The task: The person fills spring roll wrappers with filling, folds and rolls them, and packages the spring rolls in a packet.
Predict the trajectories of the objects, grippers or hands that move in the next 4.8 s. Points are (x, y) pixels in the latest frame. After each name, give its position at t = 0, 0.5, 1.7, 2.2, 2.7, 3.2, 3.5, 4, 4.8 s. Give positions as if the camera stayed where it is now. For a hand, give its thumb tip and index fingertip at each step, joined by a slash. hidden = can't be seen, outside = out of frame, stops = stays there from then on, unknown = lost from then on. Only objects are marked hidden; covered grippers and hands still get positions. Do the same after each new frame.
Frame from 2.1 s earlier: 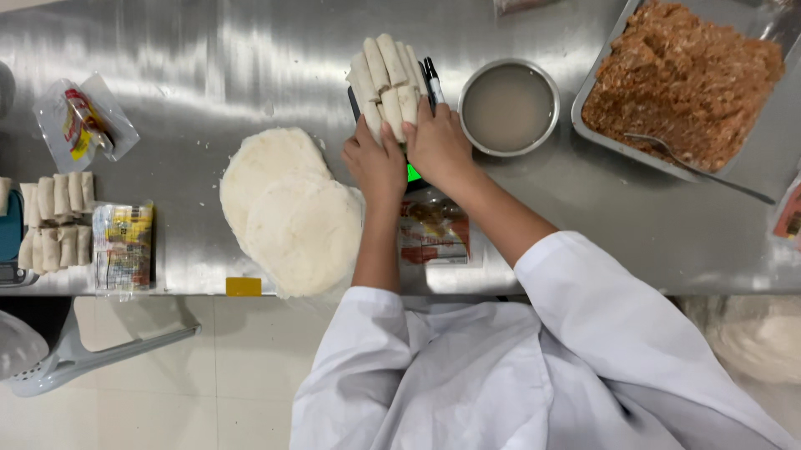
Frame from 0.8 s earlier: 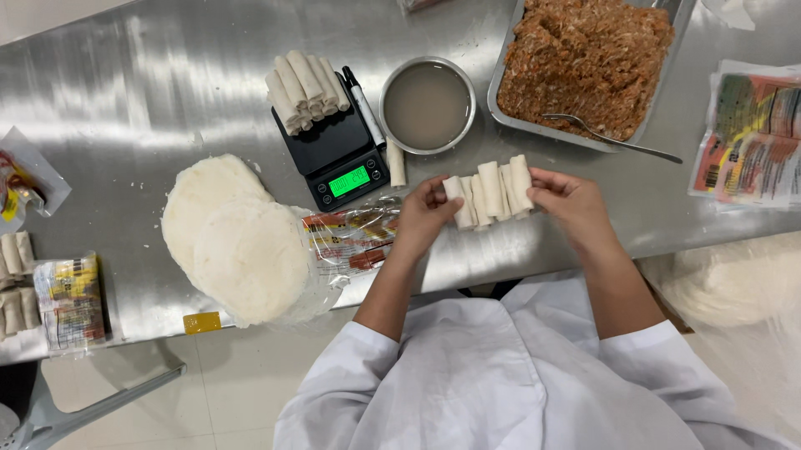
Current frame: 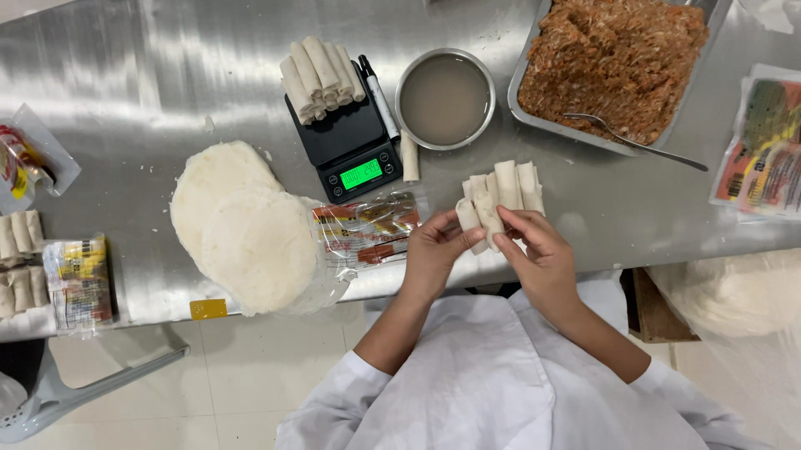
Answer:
bunch of spring rolls: (479, 222) (475, 231) (476, 235) (448, 226) (504, 228) (494, 217) (493, 218) (497, 218) (441, 242)
left hand: (489, 233)/(474, 207) (491, 238)/(473, 215) (507, 238)/(496, 203) (466, 210)/(472, 200) (538, 210)/(538, 205) (517, 200)/(517, 195) (518, 200)/(516, 196) (518, 203)/(521, 196) (483, 237)/(470, 239)
right hand: (496, 237)/(500, 207) (489, 254)/(496, 220) (506, 242)/(506, 218) (519, 206)/(540, 179) (537, 197)/(543, 179) (551, 201)/(548, 184) (556, 199)/(544, 180) (588, 198)/(577, 180) (478, 257)/(476, 228)

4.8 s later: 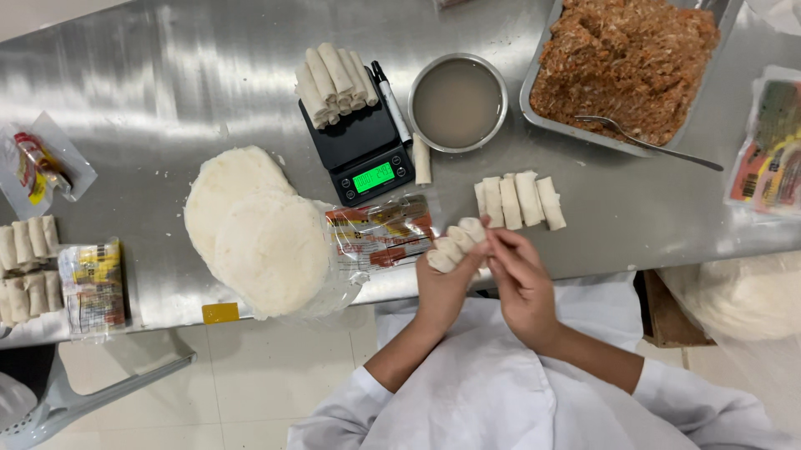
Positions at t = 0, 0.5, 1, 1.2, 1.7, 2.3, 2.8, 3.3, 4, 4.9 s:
clear printed plastic packet: (380, 234) (380, 234) (380, 234) (380, 234) (380, 234) (373, 227) (404, 219) (446, 224) (447, 245) (441, 250)
bunch of spring rolls: (457, 244) (440, 235) (448, 247) (441, 250) (499, 216) (459, 268) (468, 250) (442, 214) (428, 233) (414, 233)
left hand: (499, 238)/(486, 241) (453, 221)/(456, 206) (471, 255)/(458, 249) (462, 244)/(462, 256) (464, 240)/(476, 240) (432, 239)/(434, 236) (458, 262)/(457, 251) (488, 289)/(487, 276) (403, 267)/(417, 276) (400, 254)/(405, 263)
right hand: (493, 259)/(492, 230) (575, 204)/(584, 180) (486, 253)/(489, 219) (476, 261)/(472, 229) (508, 248)/(521, 189) (458, 295)/(463, 239) (466, 291)/(477, 232) (507, 265)/(498, 244) (479, 253)/(477, 225) (434, 272)/(431, 251)

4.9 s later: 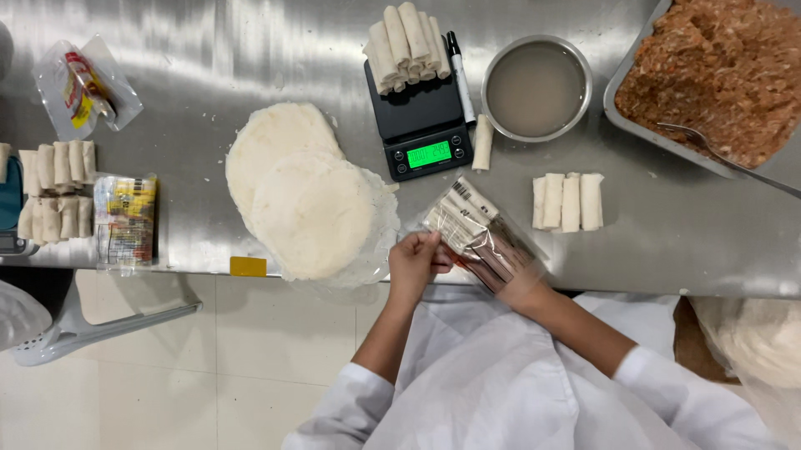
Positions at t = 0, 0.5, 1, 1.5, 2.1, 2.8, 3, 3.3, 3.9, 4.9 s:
clear printed plastic packet: (482, 238) (472, 223) (470, 217) (484, 229) (489, 217) (494, 218) (485, 224) (493, 230) (471, 219) (471, 219)
bunch of spring rolls: (461, 215) (462, 207) (462, 207) (464, 209) (473, 199) (480, 200) (474, 201) (468, 201) (459, 208) (459, 208)
bunch of spring rolls: (567, 201) (567, 201) (567, 201) (567, 201) (567, 201) (567, 201) (567, 201) (567, 201) (583, 196) (577, 202)
single spring roll: hidden (556, 196) (553, 230) (486, 264) (462, 231) hidden hidden hidden hidden hidden
left hand: (439, 235)/(441, 245) (574, 200)/(549, 171) (571, 241)/(545, 218) (433, 233)/(438, 238) (505, 268)/(502, 276) (473, 237)/(471, 200) (469, 241)/(475, 206) (475, 230)/(486, 200) (582, 206)/(555, 181) (567, 204)/(575, 188)
right hand: (474, 259)/(474, 237) (550, 278)/(548, 274) (555, 249)/(568, 229) (507, 274)/(502, 259) (489, 261)/(484, 239) (500, 241)/(486, 230) (499, 247)/(491, 226) (528, 280)/(517, 276) (593, 216)/(607, 187) (600, 220)/(608, 192)

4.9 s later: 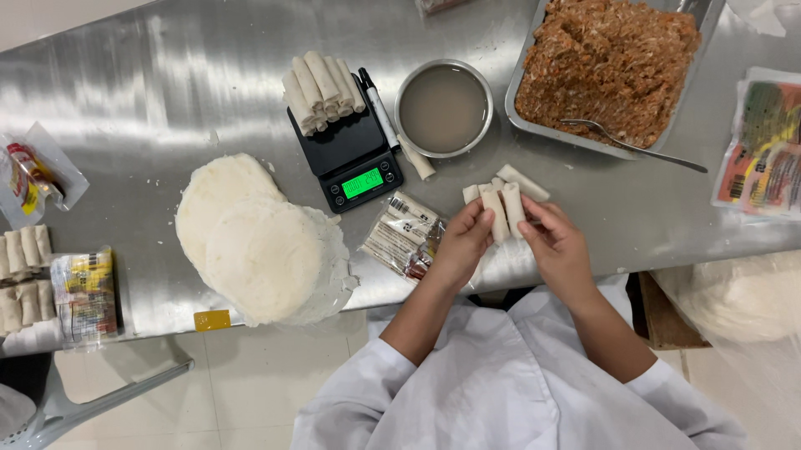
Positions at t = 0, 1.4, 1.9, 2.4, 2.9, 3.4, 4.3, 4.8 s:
bunch of spring rolls: (498, 209) (458, 257) (470, 263) (434, 235) (453, 241) (466, 258) (446, 253) (451, 277)
left hand: (495, 210)/(502, 193) (488, 243)/(478, 218) (508, 275)/(491, 228) (433, 214)/(439, 207) (465, 221)/(468, 208) (503, 263)/(493, 254) (470, 245)/(463, 237) (483, 282)/(470, 265)
right hand: (521, 222)/(524, 194) (524, 232)/(522, 204) (501, 270)/(497, 242) (504, 216)/(511, 191) (519, 219)/(526, 192) (499, 272)/(497, 247) (495, 239)/(491, 220) (486, 282)/(481, 265)

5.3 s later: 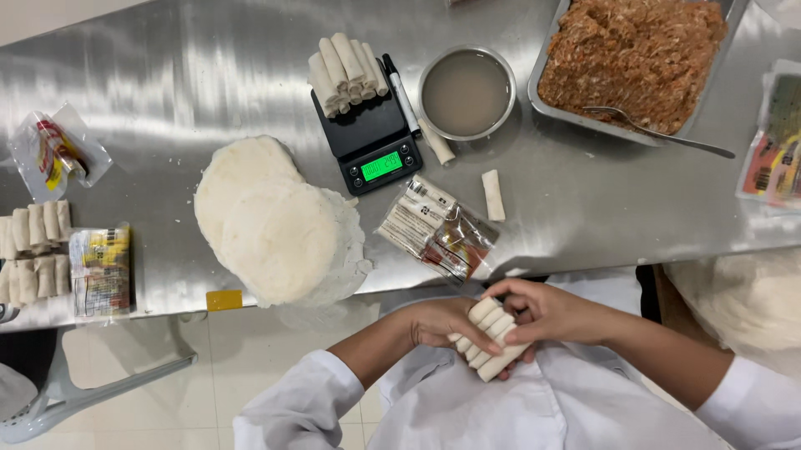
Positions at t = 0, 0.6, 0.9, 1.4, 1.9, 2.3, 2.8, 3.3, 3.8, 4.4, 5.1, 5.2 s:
clear printed plastic packet: (438, 230) (450, 233) (455, 249) (442, 237) (436, 237) (436, 238) (448, 225) (467, 211) (462, 209) (466, 210) (473, 222) (479, 224)
bunch of spring rolls: (418, 215) (418, 215) (432, 220) (417, 211) (408, 214) (403, 218) (420, 201) (440, 186) (440, 189) (442, 191) (449, 203) (456, 198)
bunch of spring rolls: (489, 337) (515, 272) (482, 271) (461, 252) (461, 249) (461, 249) (478, 236) (496, 228) (488, 218) (491, 219) (497, 234) (500, 236)
single spring roll: (493, 195) (493, 195) (493, 195) (493, 195) (493, 195) (493, 195) (496, 183) (512, 196) (543, 215) (520, 271) hidden hidden
left hand: (506, 364)/(512, 345) (424, 226)/(434, 206) (422, 248)/(432, 220) (416, 248)/(428, 218) (450, 266)/(460, 237) (450, 266)/(460, 239) (460, 253)/(484, 231) (470, 248)/(491, 219) (496, 267)/(485, 258) (498, 270)/(495, 275) (491, 267)/(487, 253) (483, 249)/(488, 221)
right hand: (503, 339)/(482, 296) (526, 296)/(526, 246) (496, 297)/(502, 242) (474, 278)/(482, 226) (480, 271)/(487, 241) (508, 252)/(502, 239) (504, 194)/(512, 176) (528, 209)/(531, 175) (560, 237)/(562, 219) (540, 280)/(531, 265) (512, 281)/(534, 284) (535, 291)/(535, 296)

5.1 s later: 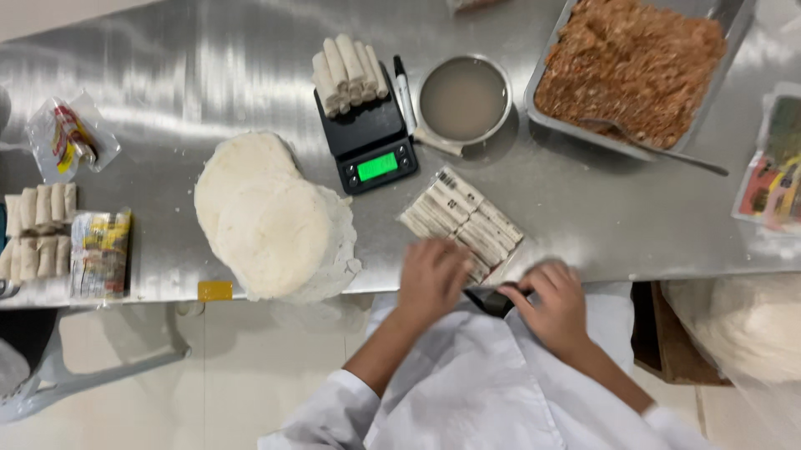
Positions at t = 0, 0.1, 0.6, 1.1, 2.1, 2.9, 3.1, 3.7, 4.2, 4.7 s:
clear printed plastic packet: (463, 225) (469, 227) (497, 259) outside outside stops
clear printed plastic packet: (773, 165) (773, 165) (773, 165) (773, 165) outside (487, 253) (467, 261) (448, 260) (450, 274) (506, 311)
bunch of spring rolls: (441, 205) (448, 200) (476, 236) hidden hidden hidden hidden hidden hidden hidden
bunch of spring rolls: (487, 239) (489, 241) (516, 278) hidden hidden hidden hidden hidden hidden hidden
left hand: (479, 271)/(475, 257) (471, 252)/(478, 224) (444, 246)/(434, 212) (432, 228)/(414, 204) (432, 230)/(414, 206) (475, 239)/(462, 262) (457, 255)/(460, 248) (443, 253)/(442, 250) (444, 271)/(424, 271) (509, 349)/(533, 312)
right hand: (501, 287)/(522, 292) (523, 299)/(524, 304) (533, 297)/(529, 301) outside (798, 175)/(799, 169) (497, 249)/(506, 220) (484, 240)/(479, 240) (468, 242)/(464, 238) (517, 287)/(461, 276) (497, 334)/(480, 330)

